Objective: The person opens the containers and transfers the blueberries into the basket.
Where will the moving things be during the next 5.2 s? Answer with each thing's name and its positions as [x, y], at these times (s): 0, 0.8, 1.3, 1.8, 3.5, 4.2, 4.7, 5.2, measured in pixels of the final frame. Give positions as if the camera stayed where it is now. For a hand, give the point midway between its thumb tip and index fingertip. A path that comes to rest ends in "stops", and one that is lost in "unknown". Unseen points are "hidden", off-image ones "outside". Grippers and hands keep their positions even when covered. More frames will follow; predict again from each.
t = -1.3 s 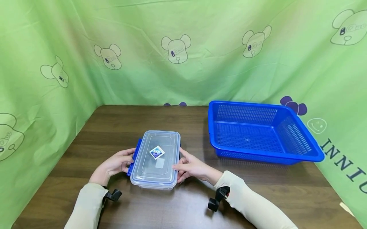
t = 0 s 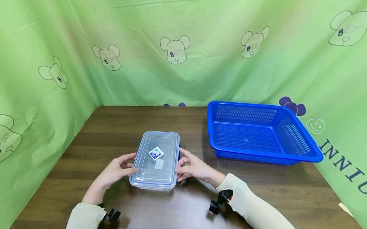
clear plastic lid with diamond label: [155, 158] [154, 156] [143, 153] [119, 150] [96, 174] stops
left hand: [147, 162] [146, 161] [134, 159] [111, 158] unknown
right hand: [187, 159] [186, 156] [174, 152] [152, 148] [116, 174] [124, 164] [150, 146] [171, 146]

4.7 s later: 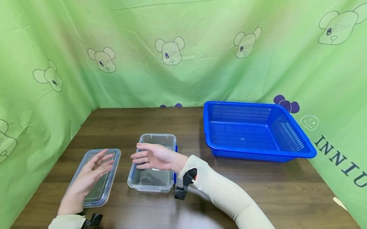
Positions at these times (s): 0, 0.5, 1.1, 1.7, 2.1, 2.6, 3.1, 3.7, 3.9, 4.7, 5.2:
blueberry: [158, 157] [158, 157] [158, 157] [158, 157] [158, 157] [158, 157] [157, 159] [156, 160] [156, 158] [171, 138] [192, 127]
left hand: [119, 158] [142, 163] [144, 167] stops
right hand: [147, 147] [168, 147] [166, 146] [160, 151] [164, 151] [165, 154] [162, 159] [162, 160] [163, 157] [179, 136] [201, 126]

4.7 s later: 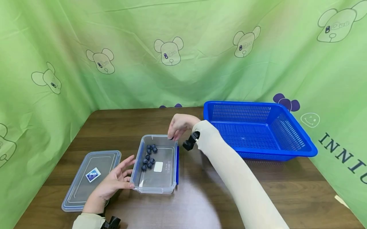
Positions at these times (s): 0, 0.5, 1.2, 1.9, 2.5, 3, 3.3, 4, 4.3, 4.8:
blueberry: [171, 139] [192, 127] [218, 124] [222, 138] stops
right hand: [180, 137] [201, 126] [227, 124] [230, 138] [231, 136] [231, 125] [227, 119] [204, 123] [189, 131] [170, 144]

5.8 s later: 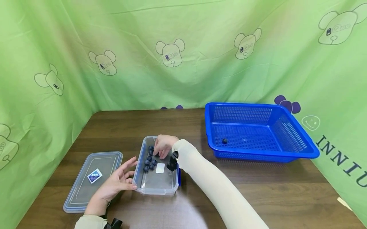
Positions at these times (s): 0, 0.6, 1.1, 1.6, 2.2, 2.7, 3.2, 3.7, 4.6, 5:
blueberry: [157, 153] [157, 156] [156, 153] [165, 140] [188, 127] [209, 122] [220, 127] [227, 136] stops
right hand: [164, 154] [165, 156] [165, 152] [174, 140] [198, 126] [218, 121] [229, 127] [236, 136] [235, 128] [229, 121]

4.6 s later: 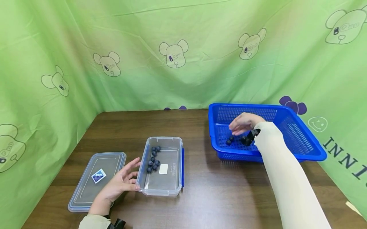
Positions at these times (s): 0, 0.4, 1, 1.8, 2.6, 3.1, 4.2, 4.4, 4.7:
blueberry: [157, 163] [157, 163] [157, 163] [157, 163] [157, 163] [158, 164] [168, 144] [174, 139] [184, 132]
right hand: [239, 130] [233, 122] [212, 123] [175, 146] [166, 160] [165, 163] [176, 144] [182, 138] [192, 131]

